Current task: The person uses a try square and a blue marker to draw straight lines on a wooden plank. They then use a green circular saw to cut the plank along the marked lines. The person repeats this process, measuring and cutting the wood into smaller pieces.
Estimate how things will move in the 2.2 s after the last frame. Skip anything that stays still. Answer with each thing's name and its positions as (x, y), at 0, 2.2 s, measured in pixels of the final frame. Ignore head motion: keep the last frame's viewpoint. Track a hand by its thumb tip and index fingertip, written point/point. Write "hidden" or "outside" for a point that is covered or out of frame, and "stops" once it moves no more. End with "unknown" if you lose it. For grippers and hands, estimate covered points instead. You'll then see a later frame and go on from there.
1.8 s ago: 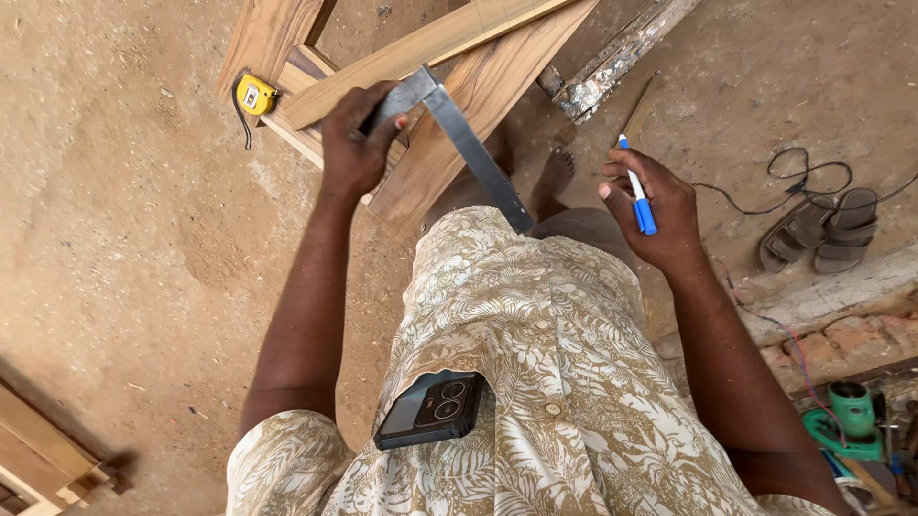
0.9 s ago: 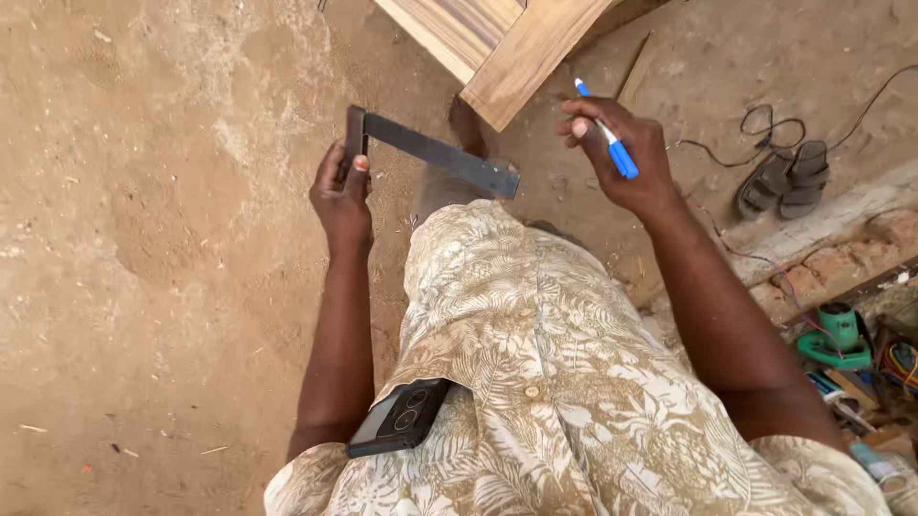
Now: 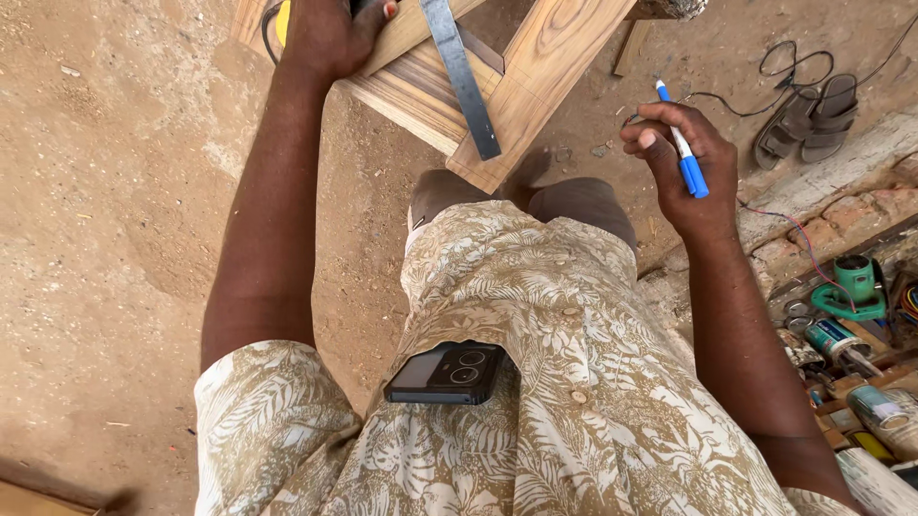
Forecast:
metal try square: (456, 64) (473, 90)
left hand: (389, 17)/(372, 3) (395, 30)/(393, 17)

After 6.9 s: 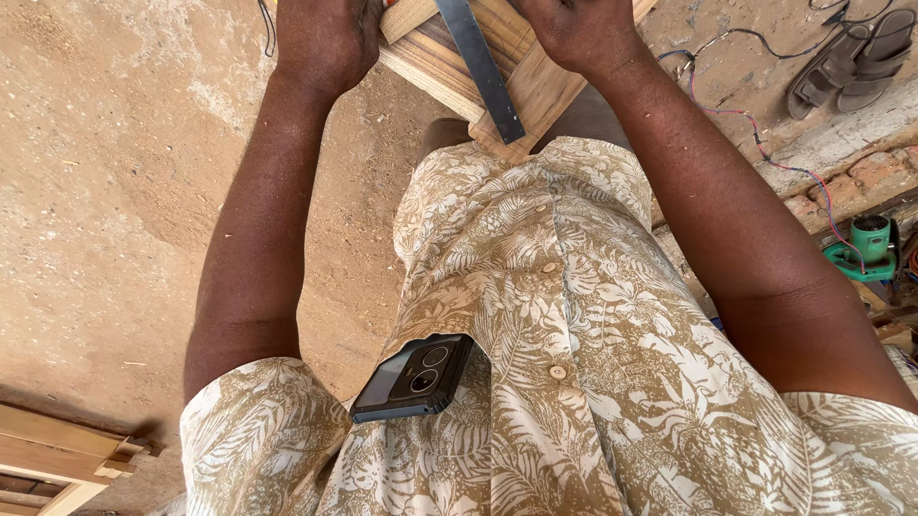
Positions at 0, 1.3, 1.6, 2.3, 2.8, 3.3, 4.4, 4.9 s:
metal try square: hidden (433, 61) (351, 51) (315, 125) (345, 89) (353, 98) (354, 91) (347, 90)
blue and white marker: hidden hidden hidden hidden outside (348, 55) (386, 116) (376, 66)
narrow pale wooden plank: (407, 17) (407, 17) (409, 7) outside outside outside stops

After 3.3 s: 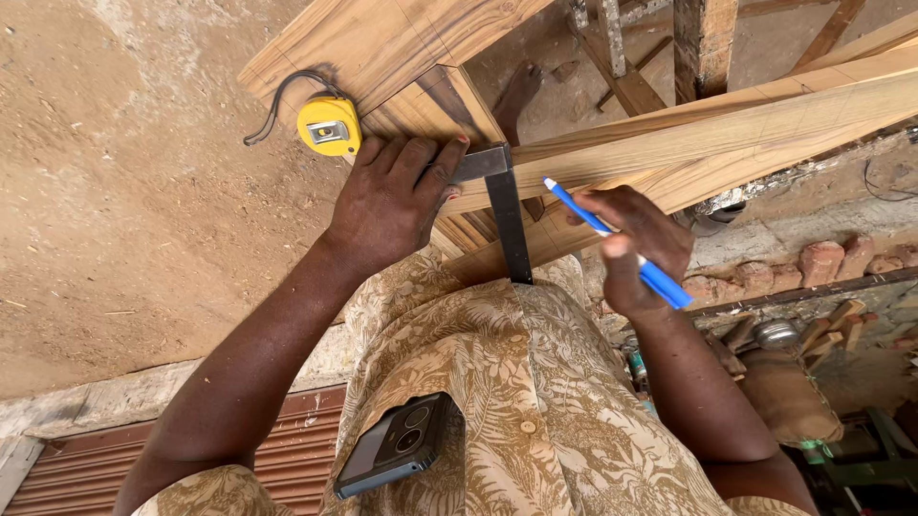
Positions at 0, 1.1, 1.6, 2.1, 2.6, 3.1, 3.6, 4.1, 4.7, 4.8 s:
metal try square: (501, 189) (503, 176) (501, 178) (514, 178) (515, 179) (517, 181) (535, 187) (641, 164) (724, 312) (732, 316)
blue and white marker: (620, 245) (568, 261) (609, 239) (588, 230) (591, 230) (579, 250) (684, 285) (739, 286) (689, 314) (703, 326)
left hand: (454, 190)/(458, 140) (456, 182)/(462, 129) (459, 183)/(462, 126) (472, 184)/(473, 127) (471, 185)/(476, 131) (474, 186)/(476, 131) (487, 186)/(490, 133) (563, 161)/(580, 110) (619, 284)/(638, 241) (628, 260)/(653, 219)
right hand: (616, 238)/(586, 193) (544, 238)/(540, 216) (577, 217)/(580, 196) (556, 210)/(561, 189) (560, 208)/(564, 187) (556, 228)/(555, 211) (651, 261)/(654, 238) (711, 259)/(714, 236) (658, 315)/(703, 297) (672, 325)/(714, 315)

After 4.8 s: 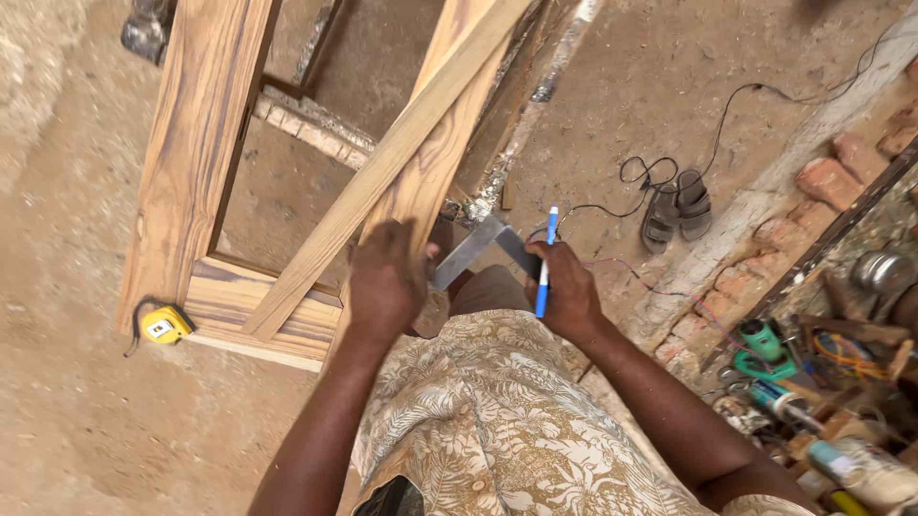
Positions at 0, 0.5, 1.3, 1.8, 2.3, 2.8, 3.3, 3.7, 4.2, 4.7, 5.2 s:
metal try square: (488, 238) (633, 286) (635, 338) (601, 340) (579, 323) (621, 342) stops
blue and white marker: (546, 262) (669, 334) (656, 391) (600, 362) (580, 340) (607, 239) (530, 230) (614, 217) (673, 257) (626, 226) (637, 286)
narrow pale wooden plank: (390, 161) (383, 115) (451, 58) hidden hidden hidden hidden (573, 104) stops
green circular saw: (762, 353) (762, 353) (762, 353) (762, 353) (762, 353) (762, 353) (687, 317) (793, 377) (757, 402) (766, 415) (729, 382)
left hand: (422, 251)/(402, 218) (337, 191)/(317, 162) (309, 180)/(290, 158) (380, 269)/(374, 241) (483, 250)/(474, 233) (607, 255)/(596, 260) (532, 240)/(523, 240) (618, 243)/(596, 236) (663, 282)/(663, 254) (596, 253)/(600, 242) (636, 290)/(644, 272)
right hand: (533, 278)/(533, 248) (649, 334)/(668, 318) (637, 379)/(659, 377) (591, 355)/(606, 360) (582, 326)/(583, 325) (590, 302)/(589, 296) (622, 322)/(622, 316) (660, 349)/(677, 342) (620, 352)/(626, 346) (605, 338)/(621, 333) (621, 328)/(631, 323)

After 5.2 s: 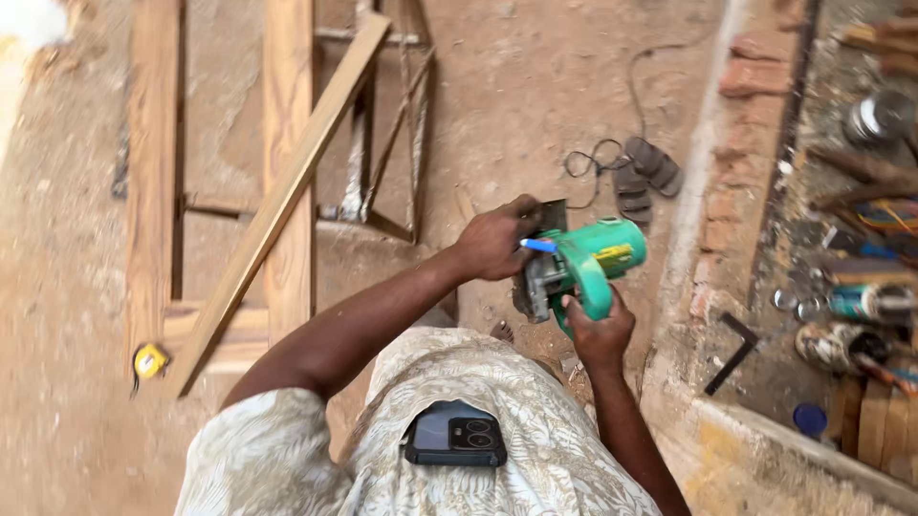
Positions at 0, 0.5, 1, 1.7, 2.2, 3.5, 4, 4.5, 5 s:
blue and white marker: (536, 245) (317, 197) (414, 215) (457, 196) (468, 195) (473, 204) stops
narrow pale wooden plank: (283, 201) (290, 227) (334, 263) (349, 242) (347, 237) (353, 240) (352, 240) (331, 245) (329, 241)
green circular saw: (574, 265) (655, 265) (634, 283) (603, 231) (609, 231) (604, 232) (598, 230) (599, 220) (610, 195)
left hand: (533, 248)/(538, 229) (335, 211)/(298, 196) (427, 235)/(412, 205) (485, 230)/(469, 205) (491, 230)/(477, 205) (490, 237)/(476, 217) (488, 239)/(476, 221) (487, 241)/(476, 224) (488, 234)/(476, 212)
right hand: (568, 295)/(579, 286) (684, 297)/(692, 272) (679, 284)/(676, 279) (606, 214)/(614, 216) (605, 211)/(608, 216) (601, 217)/(606, 220) (595, 216)/(601, 221) (595, 206)/(599, 210) (613, 181)/(617, 184)

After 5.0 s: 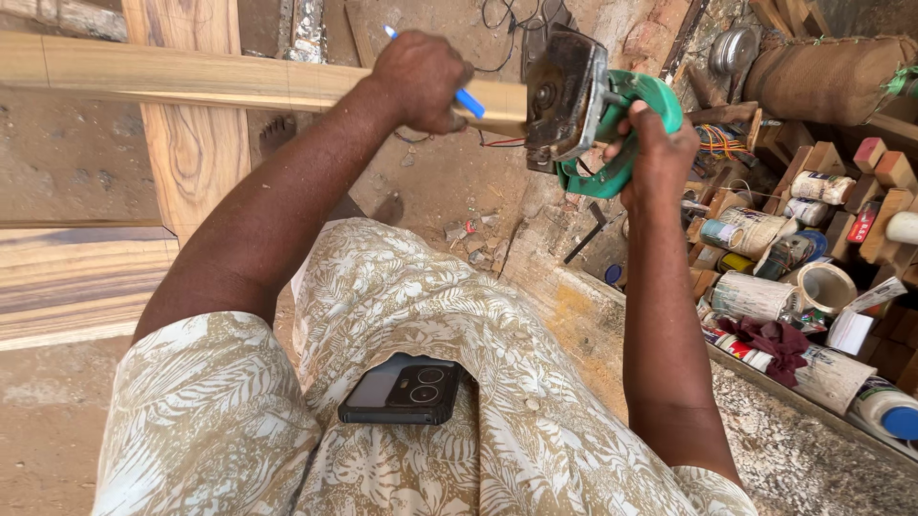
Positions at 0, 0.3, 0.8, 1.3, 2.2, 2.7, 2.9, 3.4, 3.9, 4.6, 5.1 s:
blue and white marker: (438, 75) (440, 25) (129, 3) (128, 11) outside (455, 14) (451, 18) (451, 21) (451, 28) (449, 42) (427, 40)
narrow pale wooden plank: (258, 82) (218, 48) (219, 24) (232, 2) (482, 37) (478, 48) (477, 50) (475, 53) (470, 56) (410, 50) (413, 59)
green circular saw: (595, 115) (632, 173) (640, 219) (619, 202) (626, 155) (621, 154) (617, 154) (613, 150) (612, 147) (615, 136) (638, 113)
left hand: (452, 122)/(442, 88) (422, 44)/(416, 12) (221, 46)/outside (218, 53)/(161, 12) (479, 78)/(460, 27) (477, 90)/(460, 37) (474, 94)/(455, 40) (471, 94)/(453, 44) (470, 97)/(454, 46) (468, 106)/(454, 61) (461, 94)/(443, 52)
right hand: (637, 110)/(634, 112) (679, 182)/(673, 180) (681, 239)/(675, 233) (661, 219)/(659, 206) (672, 158)/(669, 158) (665, 159)/(660, 157) (660, 157)/(655, 157) (655, 156)/(651, 158) (654, 150)/(647, 152) (654, 137)/(649, 139) (682, 123)/(679, 120)

